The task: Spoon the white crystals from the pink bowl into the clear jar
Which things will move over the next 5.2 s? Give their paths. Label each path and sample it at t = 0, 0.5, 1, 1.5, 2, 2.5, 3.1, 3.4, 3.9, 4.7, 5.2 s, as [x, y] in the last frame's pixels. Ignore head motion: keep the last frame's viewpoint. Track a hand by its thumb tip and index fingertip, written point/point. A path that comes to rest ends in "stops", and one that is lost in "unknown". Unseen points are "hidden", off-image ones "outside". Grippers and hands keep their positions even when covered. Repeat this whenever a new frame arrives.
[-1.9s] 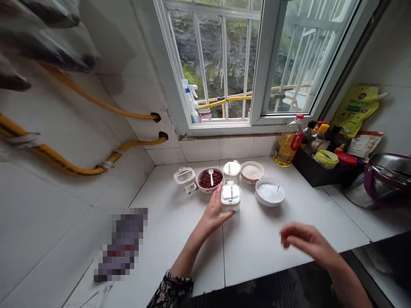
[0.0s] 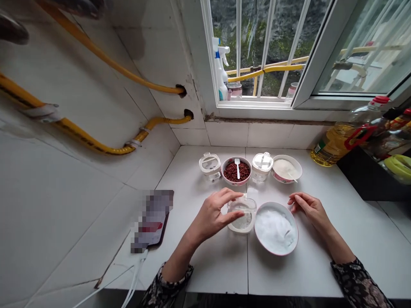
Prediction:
clear jar with white rim and hinged lid: [241, 215] [243, 213] [239, 218] [238, 226] stops
small translucent white plastic spoon: [286, 233] [286, 233] [286, 233] [287, 236] [283, 231] [284, 231] [273, 215] [277, 212] [277, 211] [267, 210] [245, 228]
left hand: [246, 210]/[245, 197] [235, 191]/[235, 178] [238, 231]/[225, 191] [224, 233]/[218, 200] [207, 220]/[206, 214] [209, 223]/[211, 219] [212, 232]/[219, 231] [212, 233]/[220, 231] [221, 233]/[219, 215] [237, 235]/[221, 204] [237, 237]/[218, 205]
right hand: [295, 195]/[289, 198] [300, 195]/[296, 196] [288, 207]/[279, 206] [285, 239]/[280, 230] [284, 215]/[284, 219] [299, 229]/[294, 232] [279, 206]/[276, 208] [284, 202]/[280, 201] [287, 203]/[282, 202] [285, 206]/[278, 205] [268, 232]/[252, 234]

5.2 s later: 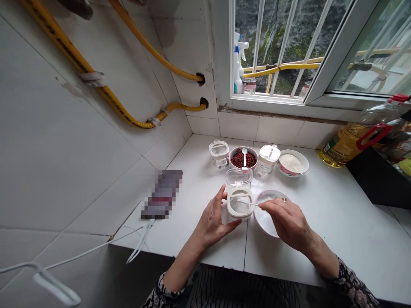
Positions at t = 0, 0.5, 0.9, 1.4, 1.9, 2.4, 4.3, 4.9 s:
clear jar with white rim and hinged lid: [240, 204] [241, 197] [242, 191] stops
small translucent white plastic spoon: [249, 204] [278, 190] [275, 198] [279, 196] [276, 195] [275, 195] [284, 203] [284, 203]
left hand: [238, 219]/[223, 184] [239, 211]/[225, 180] [229, 206]/[225, 193] [249, 233]/[247, 243] [257, 232]/[259, 224] [244, 215]/[245, 213] unknown
right hand: [270, 210]/[255, 208] [298, 188]/[294, 189] [287, 193]/[282, 197] [292, 187]/[288, 190] [287, 188]/[284, 193] [287, 188]/[284, 191] unknown

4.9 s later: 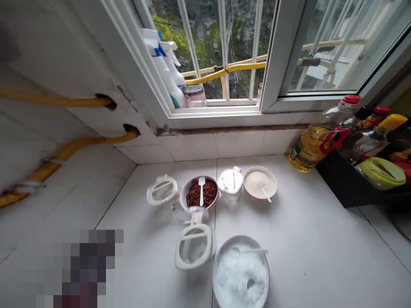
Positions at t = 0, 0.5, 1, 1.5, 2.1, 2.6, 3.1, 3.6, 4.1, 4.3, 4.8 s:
small translucent white plastic spoon: [252, 251] [252, 251] [252, 251] [244, 252] [233, 243] [213, 249] [235, 253] [241, 245] [202, 270] [235, 253] [241, 246]

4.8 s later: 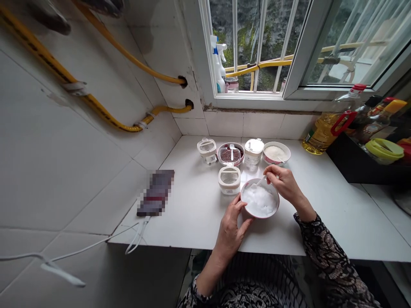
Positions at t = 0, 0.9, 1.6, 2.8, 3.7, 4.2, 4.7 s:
small translucent white plastic spoon: [259, 183] [258, 184] [258, 177] [259, 185] [261, 179] [238, 180] [261, 180]
right hand: [267, 173]/[263, 178] [265, 176]/[260, 181] [268, 168]/[266, 170] [268, 176]/[263, 180] [272, 170]/[268, 172] [250, 176]/[243, 179] [271, 172]/[266, 175]

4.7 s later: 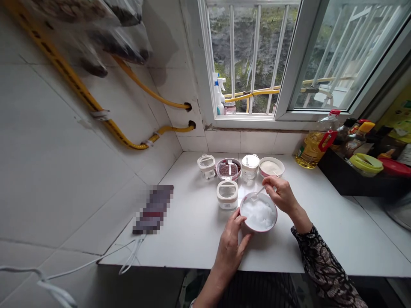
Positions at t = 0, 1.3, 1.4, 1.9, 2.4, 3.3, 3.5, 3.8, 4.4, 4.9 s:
small translucent white plastic spoon: [258, 193] [232, 193] [233, 194] [259, 195] [257, 197] [246, 183] [233, 192] [255, 191] [257, 197] [258, 196]
right hand: [266, 185]/[262, 188] [246, 193]/[239, 195] [248, 192]/[240, 195] [268, 185]/[264, 188] [263, 188]/[259, 192] [259, 181]/[255, 181] [247, 190]/[239, 193] [265, 184]/[260, 187] [265, 187]/[260, 191] [268, 186]/[263, 189]

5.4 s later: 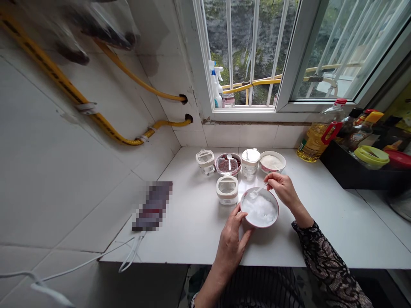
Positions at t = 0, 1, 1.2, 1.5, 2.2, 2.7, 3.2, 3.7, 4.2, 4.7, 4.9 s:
small translucent white plastic spoon: [258, 192] [257, 188] [255, 192] [256, 193] [233, 187] [257, 190] [257, 192] [250, 183] [247, 184] [253, 192] [256, 191]
right hand: [268, 181]/[264, 184] [266, 179]/[261, 183] [261, 184]/[256, 188] [263, 184]/[258, 187] [247, 185]/[239, 187] [265, 182]/[260, 185] [265, 183]/[260, 186] [261, 177]/[258, 178] [259, 180]/[253, 182] [260, 185]/[256, 189] [265, 182]/[261, 186]

